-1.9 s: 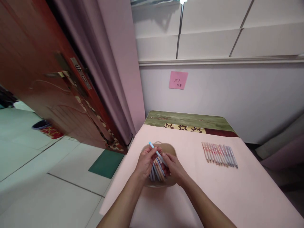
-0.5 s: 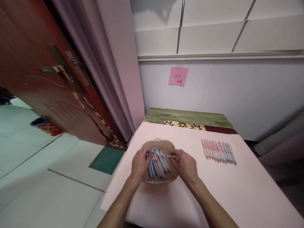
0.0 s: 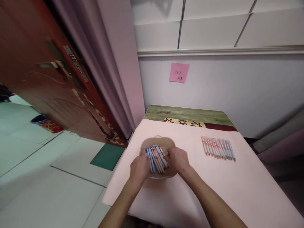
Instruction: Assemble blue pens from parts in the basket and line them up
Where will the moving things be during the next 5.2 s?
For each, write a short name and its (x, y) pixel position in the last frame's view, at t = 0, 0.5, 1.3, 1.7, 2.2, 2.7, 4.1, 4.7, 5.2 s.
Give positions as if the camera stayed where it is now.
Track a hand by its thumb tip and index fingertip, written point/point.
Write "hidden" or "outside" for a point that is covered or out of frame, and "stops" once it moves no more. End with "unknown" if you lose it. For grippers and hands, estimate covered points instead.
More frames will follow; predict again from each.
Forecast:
left hand: (149, 158)/(148, 153) (143, 153)/(143, 151) (157, 149)/(157, 147) (159, 146)/(159, 145) (160, 145)/(158, 145) (158, 142)/(158, 142) (154, 156)/(154, 154) (158, 147)/(158, 145) (160, 145)/(159, 144)
right hand: (167, 154)/(170, 154) (163, 161)/(163, 160) (159, 158)/(160, 160) (163, 157)/(160, 162) (162, 157)/(165, 159) (164, 153)/(167, 157) (162, 156)/(162, 156) (158, 155)/(160, 157) (161, 156)/(165, 158)

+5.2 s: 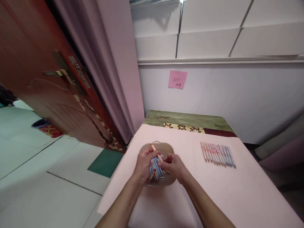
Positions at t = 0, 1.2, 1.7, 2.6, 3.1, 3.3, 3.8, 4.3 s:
peach pen: (158, 155) (167, 161) (166, 156) hidden hidden hidden hidden hidden
left hand: (158, 151)/(157, 150) (154, 154)/(154, 153) (152, 161)/(151, 153) (145, 155)/(146, 155) (158, 150)/(157, 148) (159, 150)/(158, 150) stops
right hand: (158, 163)/(163, 165) (169, 161)/(171, 165) (166, 156)/(169, 160) (157, 163)/(158, 163) (162, 154)/(158, 162) (160, 158)/(159, 164) (160, 159)/(163, 161) (162, 157)/(162, 162)

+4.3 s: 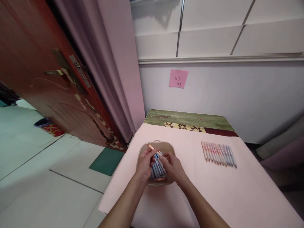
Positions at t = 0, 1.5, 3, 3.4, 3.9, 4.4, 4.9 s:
peach pen: (158, 154) (170, 157) hidden hidden hidden hidden hidden
blue pen: hidden hidden (154, 157) (157, 157) (157, 157) (164, 161) (170, 155)
left hand: (158, 150)/(157, 150) (152, 158)/(149, 151) (155, 153)/(155, 152) (155, 152)/(155, 152) (156, 151)/(155, 153) (153, 150)/(152, 152) (150, 154)/(150, 152)
right hand: (162, 156)/(162, 161) (171, 158)/(170, 153) (157, 163)/(159, 166) (161, 159)/(160, 167) (162, 160)/(161, 168) (169, 164)/(169, 163) (171, 157)/(170, 155)

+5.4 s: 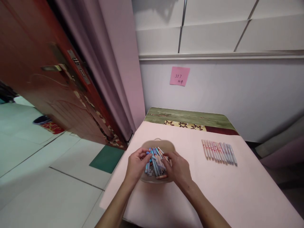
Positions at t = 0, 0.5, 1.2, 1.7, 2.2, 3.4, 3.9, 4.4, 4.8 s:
blue pen: hidden hidden (151, 150) (159, 155) (158, 153) (170, 157) (168, 158) hidden hidden
left hand: (153, 154)/(152, 152) (155, 154)/(155, 155) (154, 154)/(153, 153) (159, 151)/(159, 149) (158, 149)/(158, 149) (148, 164)/(149, 160) (156, 157)/(152, 153) (159, 160)/(158, 156) (158, 153)/(155, 152)
right hand: (163, 159)/(163, 156) (160, 162)/(160, 161) (167, 160)/(164, 161) (161, 161)/(159, 165) (162, 159)/(164, 162) (172, 158)/(172, 158) (169, 159)/(170, 161) (169, 161)/(170, 163) (165, 160)/(163, 160)

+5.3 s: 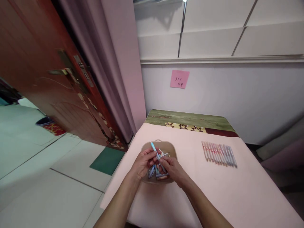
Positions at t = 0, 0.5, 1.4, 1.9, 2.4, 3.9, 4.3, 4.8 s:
light blue pen: (156, 153) (160, 151) (169, 157) (167, 160) hidden hidden hidden hidden
light blue pen: hidden hidden hidden hidden (155, 153) (166, 159) (169, 159) (169, 157)
left hand: (158, 153)/(159, 150) (160, 148)/(159, 146) (149, 162)/(149, 162) (153, 156)/(154, 157) (160, 153)/(156, 155) (155, 144)/(153, 142) (149, 162)/(150, 156) (155, 159)/(156, 162)
right hand: (159, 160)/(158, 168) (162, 158)/(164, 160) (171, 158)/(169, 156) (169, 160)/(170, 160) (169, 160)/(168, 160) (164, 162)/(169, 162) (170, 160)/(167, 158) (170, 159)/(168, 155)

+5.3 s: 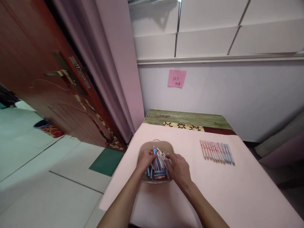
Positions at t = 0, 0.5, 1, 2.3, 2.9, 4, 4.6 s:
blue pen: (155, 155) (156, 152) (157, 153) (158, 153) (168, 158) hidden hidden
left hand: (159, 155)/(156, 156) (155, 149)/(156, 145) (156, 149)/(156, 148) (159, 149)/(158, 148) (152, 151)/(150, 149) (163, 154)/(159, 153) (156, 148)/(155, 147)
right hand: (167, 159)/(166, 158) (161, 157)/(155, 164) (163, 154)/(158, 165) (163, 154)/(160, 163) (168, 160)/(168, 158) (165, 161)/(164, 160) (160, 156)/(155, 163)

